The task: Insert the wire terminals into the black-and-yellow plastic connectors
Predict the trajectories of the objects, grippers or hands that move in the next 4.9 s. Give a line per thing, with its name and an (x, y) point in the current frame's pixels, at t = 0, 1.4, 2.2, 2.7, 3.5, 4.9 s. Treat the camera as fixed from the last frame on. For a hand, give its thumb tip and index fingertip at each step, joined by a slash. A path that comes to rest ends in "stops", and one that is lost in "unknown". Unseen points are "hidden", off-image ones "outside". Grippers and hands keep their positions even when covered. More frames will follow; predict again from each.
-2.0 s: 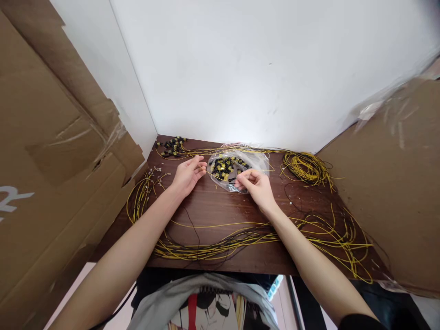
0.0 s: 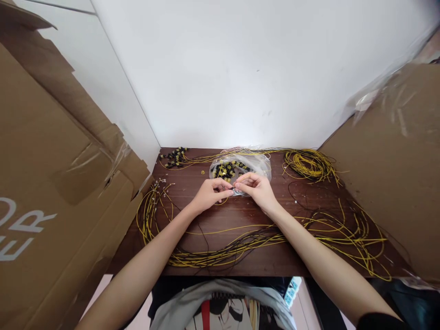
single yellow wire with metal terminal: (221, 203) (277, 171) (278, 170) (280, 179) (274, 161) (223, 207)

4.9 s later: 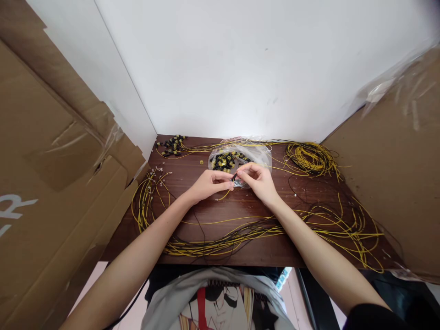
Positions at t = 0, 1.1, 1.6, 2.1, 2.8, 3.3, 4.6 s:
single yellow wire with metal terminal: (221, 198) (277, 162) (277, 163) (277, 164) (279, 169) (277, 163) (303, 194)
left hand: (235, 186)/(237, 180) (230, 176)/(229, 178) (226, 175)/(228, 178) (230, 178)/(232, 174) (229, 180)/(230, 179) (229, 179)/(230, 177) (230, 176)/(232, 171)
right hand: (237, 172)/(238, 173) (235, 175)/(235, 174) (234, 177)/(235, 174) (234, 177)/(234, 174) (241, 168)/(241, 171) (254, 158)/(254, 164) (235, 176)/(233, 176)

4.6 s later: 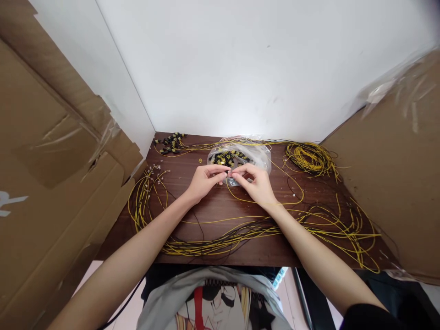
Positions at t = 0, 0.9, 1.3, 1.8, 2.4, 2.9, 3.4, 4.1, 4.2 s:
right hand: (234, 175)/(232, 175) (233, 177)/(233, 179) (234, 178)/(233, 182) (235, 174)/(232, 176) (239, 175)/(234, 175) (236, 181)/(223, 178) (238, 178)/(230, 178) (238, 177)/(233, 178) (237, 177)/(233, 177)

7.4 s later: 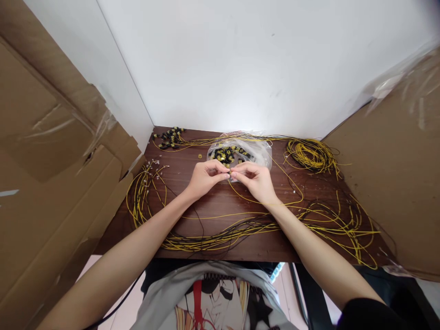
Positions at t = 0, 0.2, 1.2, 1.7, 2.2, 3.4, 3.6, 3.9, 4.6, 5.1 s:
black-and-yellow plastic connector: (230, 172) (230, 172) (232, 169) (241, 163) hidden hidden hidden hidden hidden hidden
left hand: (232, 176)/(229, 174) (232, 177)/(229, 176) (233, 172)/(230, 169) (228, 167)/(227, 163) (226, 165)/(226, 161) (231, 171)/(228, 167) (231, 172)/(228, 168) (232, 173)/(229, 169) (233, 178)/(227, 176) (232, 179)/(227, 176)
right hand: (231, 175)/(231, 173) (231, 175)/(231, 174) (233, 171)/(232, 170) (243, 167)/(242, 163) (235, 175)/(226, 170) (237, 170)/(233, 167) (235, 170)/(234, 167) (233, 172)/(232, 169) (232, 175)/(230, 178) (230, 176)/(230, 178)

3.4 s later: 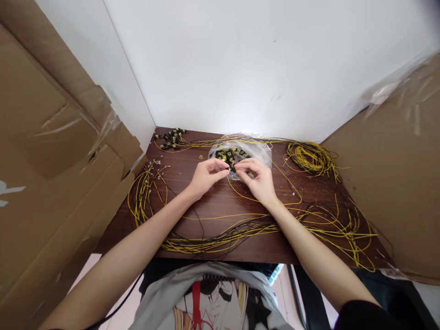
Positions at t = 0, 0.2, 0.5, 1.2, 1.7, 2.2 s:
left hand: (232, 172)/(229, 169) (232, 173)/(229, 169) (232, 175)/(230, 171) (234, 179)/(227, 177) (233, 180)/(227, 177) (232, 178)/(236, 177)
right hand: (238, 171)/(234, 169) (236, 171)/(235, 169) (234, 173)/(233, 171) (233, 177)/(231, 179) (231, 178)/(230, 179) (248, 166)/(243, 165)

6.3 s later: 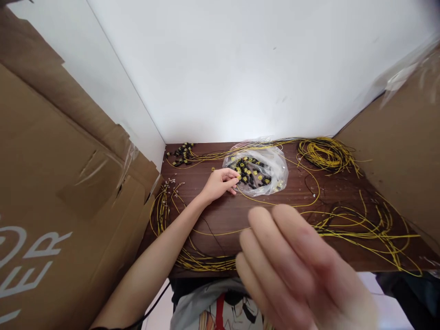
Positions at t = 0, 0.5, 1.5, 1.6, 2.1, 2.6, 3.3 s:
right hand: (310, 222)/(312, 257) (255, 175)/(257, 186) (250, 173)/(246, 168) (250, 175)/(245, 170) (245, 179)/(242, 171) (247, 179)/(242, 170) (242, 175)/(246, 164)

